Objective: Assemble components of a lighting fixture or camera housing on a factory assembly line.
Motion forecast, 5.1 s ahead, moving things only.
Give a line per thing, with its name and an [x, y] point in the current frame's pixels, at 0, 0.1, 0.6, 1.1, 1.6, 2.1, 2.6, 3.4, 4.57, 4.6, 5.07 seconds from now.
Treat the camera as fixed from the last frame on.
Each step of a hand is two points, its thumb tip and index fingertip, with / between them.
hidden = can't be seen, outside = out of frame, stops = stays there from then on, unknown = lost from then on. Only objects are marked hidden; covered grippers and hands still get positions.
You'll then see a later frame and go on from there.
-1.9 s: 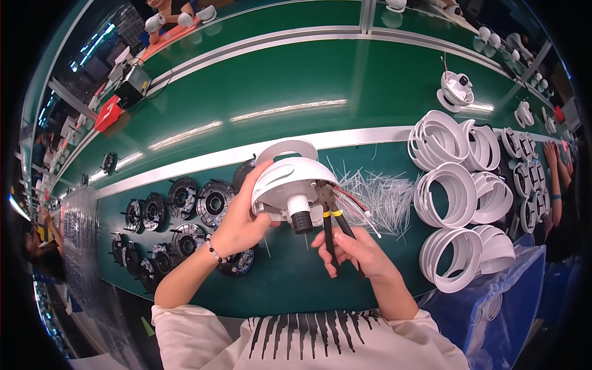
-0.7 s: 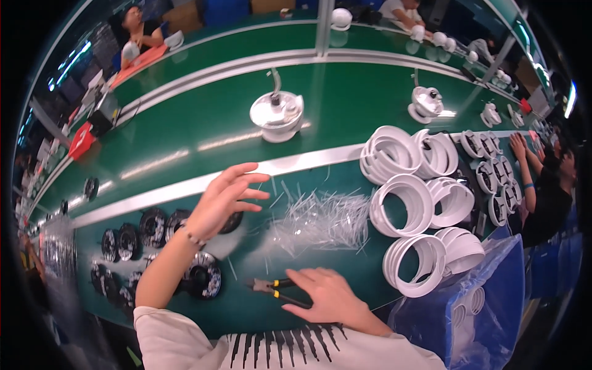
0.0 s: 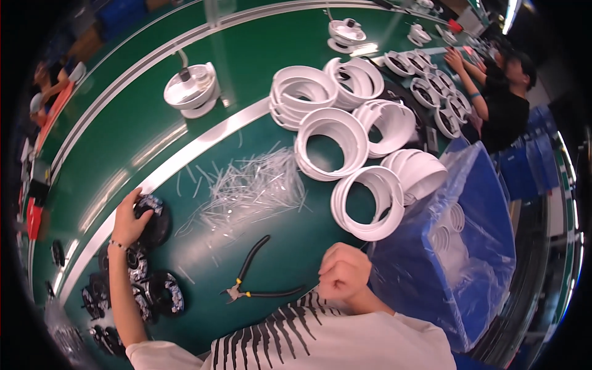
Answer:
black disc with circuit board: [151, 220] [152, 219] [130, 249] [165, 264] [142, 266] [191, 290] [256, 298] [192, 244] [171, 233] [171, 236] [201, 236]
white plastic housing ring: [372, 203] [372, 203] [372, 203] [382, 205] [249, 260] [246, 255] [244, 250] [189, 246] [170, 233] [169, 235] [204, 237]
left hand: [149, 213]/[139, 188] [149, 210]/[141, 188] [113, 249]/[99, 232] [151, 268]/[141, 249] [133, 287]/[131, 253] [153, 268]/[168, 274] [217, 281]/[249, 289] [152, 231]/[186, 212] [148, 244]/[167, 210] [146, 241]/[163, 208] [166, 220]/[198, 207]
right hand: [326, 270]/[329, 275] [346, 266]/[349, 271] [407, 249]/[396, 247] [374, 220]/[380, 218] [285, 281]/[275, 271] [278, 290]/[245, 240] [276, 276]/[234, 239] [204, 293]/[189, 199] [182, 276]/[175, 199] [182, 275]/[172, 201] [219, 265]/[212, 257]

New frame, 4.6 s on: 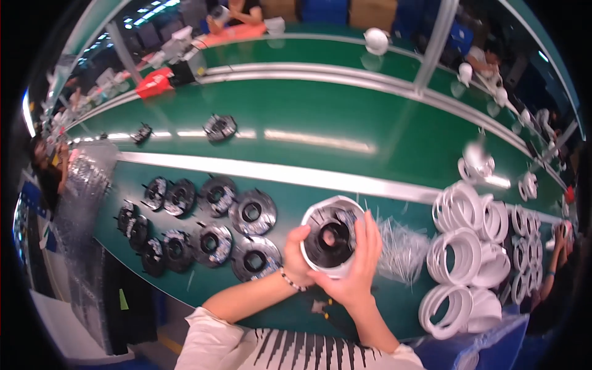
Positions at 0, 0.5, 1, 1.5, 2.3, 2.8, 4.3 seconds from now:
black disc with circuit board: [330, 238] [347, 246] [317, 251] [306, 260] [377, 155] [454, 169] [454, 169]
white plastic housing ring: [333, 237] [350, 249] [319, 250] [309, 258] [380, 154] [454, 169] [454, 169]
black disc with circuit board: [220, 128] [220, 128] [220, 128] [220, 128] [220, 128] [258, 131] [303, 209]
left hand: [305, 223]/[337, 213] [327, 221]/[352, 231] [332, 222]/[353, 238] [352, 229]/[372, 257] [367, 137]/[349, 131] [295, 124]/[280, 115] [280, 205]/[291, 173]
right hand: [309, 269]/[361, 219] [345, 284]/[353, 277] [376, 291]/[388, 273] [381, 298]/[397, 284] [452, 286]/[459, 281] [481, 308]/[480, 302] [323, 328]/[310, 276]

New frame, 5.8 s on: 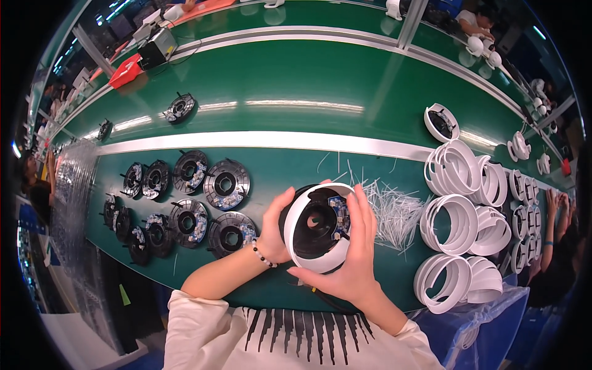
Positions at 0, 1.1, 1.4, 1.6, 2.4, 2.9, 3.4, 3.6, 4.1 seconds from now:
black disc with circuit board: [316, 222] [350, 224] [353, 242] [347, 213] [348, 109] [364, 99] [390, 124] [390, 119] [353, 104]
white plastic housing ring: [323, 228] [354, 223] [358, 242] [348, 210] [350, 108] [365, 100] [389, 129] [391, 120] [354, 104]
left hand: [291, 186]/[330, 186] [310, 172]/[341, 191] [327, 196]/[344, 212] [321, 174]/[342, 186] [335, 86]/[331, 100] [347, 69]/[350, 85] [387, 77]/[385, 100] [384, 79]/[382, 96] [333, 79]/[329, 94]
right hand: [295, 266]/[353, 196] [342, 254]/[362, 236] [358, 266]/[372, 253] [369, 271]/[407, 256] [418, 283]/[435, 273] [421, 289]/[437, 279] [426, 283]/[455, 269] [433, 279]/[459, 264] [433, 287]/[449, 281]

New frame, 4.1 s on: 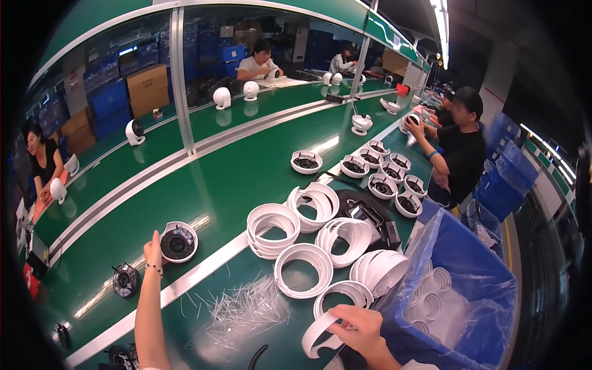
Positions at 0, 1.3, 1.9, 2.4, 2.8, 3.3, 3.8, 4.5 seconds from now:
black disc with circuit board: [177, 242] [184, 252] stops
white plastic housing ring: [178, 242] [184, 253] stops
black disc with circuit board: [125, 279] [150, 348] [206, 362] [200, 365] [159, 340] [162, 339] [160, 336] [166, 335]
white plastic housing ring: [326, 335] [242, 360] [242, 342] [250, 365] [237, 342] [242, 363] [251, 359] [255, 366]
left hand: [155, 231]/[161, 243] [127, 335]/[125, 329] [178, 359]/[180, 352] [173, 366]/[176, 358] [130, 341]/[132, 329] [139, 337]/[140, 324] [137, 334]/[138, 323] [143, 334]/[146, 322]
right hand: [327, 325]/[333, 312] [262, 350]/[253, 336] [264, 347]/[262, 323] [271, 359]/[271, 326] [259, 334]/[251, 311] [250, 342]/[243, 341] outside outside/[238, 352]

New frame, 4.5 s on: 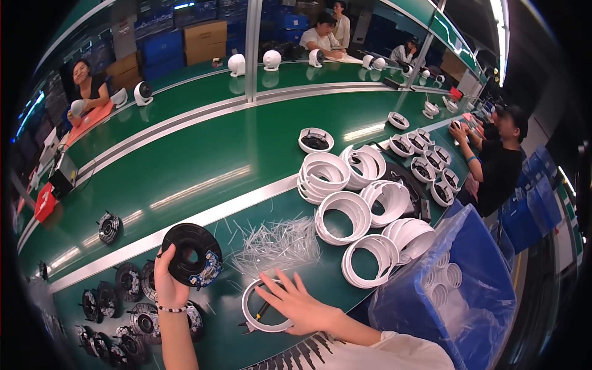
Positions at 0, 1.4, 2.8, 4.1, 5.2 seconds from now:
black disc with circuit board: [191, 255] [181, 262] [168, 269] [224, 278] [131, 203]
white plastic housing ring: [271, 304] [193, 261] [169, 271] [223, 275] [132, 203]
left hand: [170, 247]/[177, 237] [240, 284]/[228, 247] [209, 265]/[234, 251] [206, 272]/[224, 268] [127, 198]/[110, 184]
right hand: [284, 331]/[260, 285] [248, 295]/[272, 226] [238, 309]/[227, 233] [257, 304]/[251, 281] [350, 273]/[359, 265]

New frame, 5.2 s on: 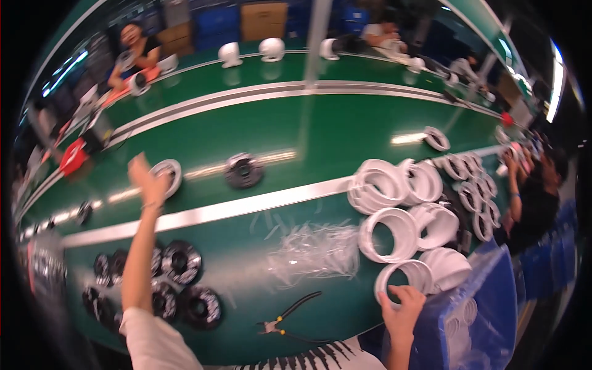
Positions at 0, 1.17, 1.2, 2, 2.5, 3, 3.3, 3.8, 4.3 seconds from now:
black disc with circuit board: [164, 179] [120, 213] stops
white plastic housing ring: [165, 179] [122, 213] stops
black disc with circuit board: [244, 171] [241, 209] [238, 211] [175, 235] [173, 234] [185, 238] [250, 274] [243, 296] [243, 291]
white plastic housing ring: [398, 287] hidden hidden [277, 315] [279, 314] [272, 306] [276, 270] [259, 277] [251, 288]
left hand: [160, 171]/[143, 153] [235, 198]/[231, 185] [232, 202]/[229, 188] [145, 234]/[159, 210] [156, 240]/[161, 217] [181, 263]/[170, 223] [254, 298]/[238, 257] [225, 264]/[265, 263] [218, 267]/[249, 259]
right hand: [381, 297]/[392, 291] [390, 291]/[393, 290] [390, 291]/[394, 291] [308, 333]/[304, 333] [278, 344]/[277, 294] [265, 341]/[289, 275] [272, 310]/[296, 246] [257, 318]/[289, 239] [248, 331]/[287, 252]

